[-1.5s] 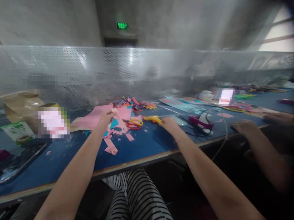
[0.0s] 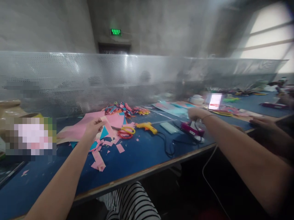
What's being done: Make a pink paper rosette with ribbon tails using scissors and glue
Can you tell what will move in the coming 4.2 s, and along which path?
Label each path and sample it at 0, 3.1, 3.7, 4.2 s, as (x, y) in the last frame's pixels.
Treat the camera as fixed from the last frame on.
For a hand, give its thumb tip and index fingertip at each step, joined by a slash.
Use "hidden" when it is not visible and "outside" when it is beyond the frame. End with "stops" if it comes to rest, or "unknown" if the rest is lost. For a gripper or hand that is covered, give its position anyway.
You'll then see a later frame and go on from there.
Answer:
yellow hot glue gun: (147, 127) (146, 121) (139, 114) (136, 116)
left hand: (107, 122)/(102, 125) (103, 121)/(98, 124) (101, 121)/(97, 123) (101, 121)/(95, 124)

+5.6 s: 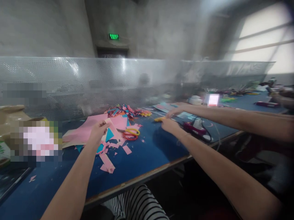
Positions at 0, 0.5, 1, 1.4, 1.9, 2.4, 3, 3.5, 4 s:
yellow hot glue gun: (159, 120) (226, 100) (226, 100) (226, 100) (226, 100) hidden hidden hidden hidden
left hand: (112, 124)/(106, 128) (116, 126)/(110, 129) (117, 127)/(112, 131) (119, 129)/(115, 132) (118, 128)/(114, 132) (115, 127)/(112, 129) (115, 126)/(110, 132) (111, 124)/(107, 131) unknown
right hand: (163, 124)/(163, 123) (133, 115)/(132, 122) (121, 134)/(122, 133) (120, 134)/(121, 133) (119, 132)/(122, 133) (120, 135)/(122, 136) (119, 134)/(122, 136) unknown

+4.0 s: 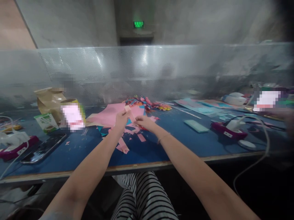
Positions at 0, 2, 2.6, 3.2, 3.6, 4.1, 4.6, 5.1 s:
pink paper ribbon tail: (132, 117) (132, 124) (139, 127) (141, 127) (142, 127) (143, 135) (141, 139) (141, 139)
pink paper rosette with blue center: (121, 139) (121, 139) (122, 131) (123, 124) (130, 117) (132, 126) stops
right hand: (135, 123)/(137, 124) (135, 120)/(135, 120) (138, 120)/(140, 120) (138, 120)/(140, 119) (138, 122)/(137, 119) (139, 132)/(135, 126) (141, 126)/(140, 125) (142, 128)/(145, 122)

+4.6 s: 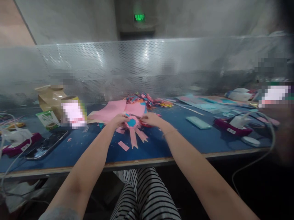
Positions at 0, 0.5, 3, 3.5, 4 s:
yellow hot glue gun: hidden hidden (196, 116) (178, 115) (158, 114)
left hand: (132, 121)/(129, 119) (131, 123)/(130, 121) (129, 121)/(130, 120) (127, 119)/(127, 120) (159, 150)/(154, 138)
right hand: (142, 123)/(141, 122) (143, 124)/(146, 119) (203, 113)/(203, 116) unknown

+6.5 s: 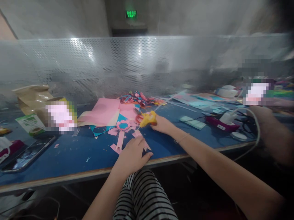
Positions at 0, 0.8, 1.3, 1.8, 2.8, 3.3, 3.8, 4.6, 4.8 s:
yellow hot glue gun: (148, 119) (151, 119) (167, 116) (183, 114) stops
pink paper ribbon tail: (142, 141) (142, 141) (142, 141) (142, 141) (142, 124) (133, 121) (133, 122) stops
pink paper rosette with blue center: (123, 126) (123, 126) (123, 126) (123, 127) (116, 115) (123, 112) stops
left hand: (151, 154)/(147, 141) (151, 155)/(147, 139) (129, 137)/(131, 131) (121, 126)/(122, 126) (115, 114)/(113, 113) (121, 109)/(121, 108) (120, 110)/(119, 109) stops

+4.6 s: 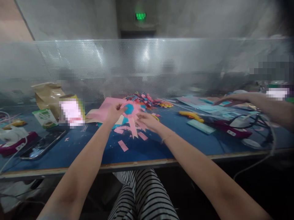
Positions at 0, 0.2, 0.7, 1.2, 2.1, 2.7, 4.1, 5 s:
pink paper rosette with blue center: (129, 109) (129, 109) (129, 109) (131, 110) (135, 117) (134, 117) (128, 108) (129, 109)
left hand: (127, 108)/(125, 109) (127, 108)/(125, 108) (127, 108)/(126, 108) (129, 108)/(128, 108) (132, 114)/(133, 113) (132, 115)/(133, 114) (128, 106)/(123, 110) (128, 107)/(122, 111)
right hand: (138, 121)/(135, 117) (137, 120)/(135, 117) (137, 122)/(136, 119) (134, 116)/(139, 120) (143, 114)/(139, 115) (142, 118)/(137, 118) (138, 117)/(139, 118) (138, 120)/(139, 118)

